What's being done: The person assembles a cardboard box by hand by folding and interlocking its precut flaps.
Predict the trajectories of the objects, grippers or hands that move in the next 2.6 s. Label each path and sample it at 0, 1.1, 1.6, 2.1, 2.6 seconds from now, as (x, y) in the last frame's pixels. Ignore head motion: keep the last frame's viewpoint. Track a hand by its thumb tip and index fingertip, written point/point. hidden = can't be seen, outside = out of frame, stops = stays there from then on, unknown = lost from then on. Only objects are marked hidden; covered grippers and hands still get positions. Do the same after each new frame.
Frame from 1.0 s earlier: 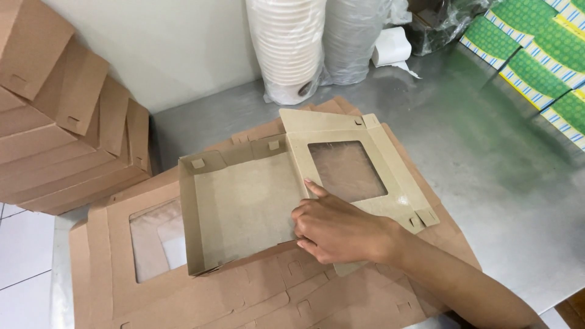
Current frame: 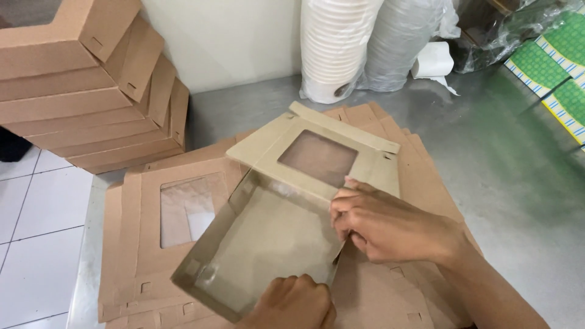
brown cardboard box with window lid: (288, 201) (285, 205) (287, 204) (299, 186) (302, 179)
left hand: (323, 313)/(308, 319) (228, 177)/(204, 159) (196, 173)/(184, 138) (262, 176)/(247, 134) (218, 151)/(211, 132)
right hand: (357, 229)/(353, 246) (364, 147)/(360, 134) (360, 148)/(358, 126) (351, 157)/(379, 117) (395, 123)/(386, 115)

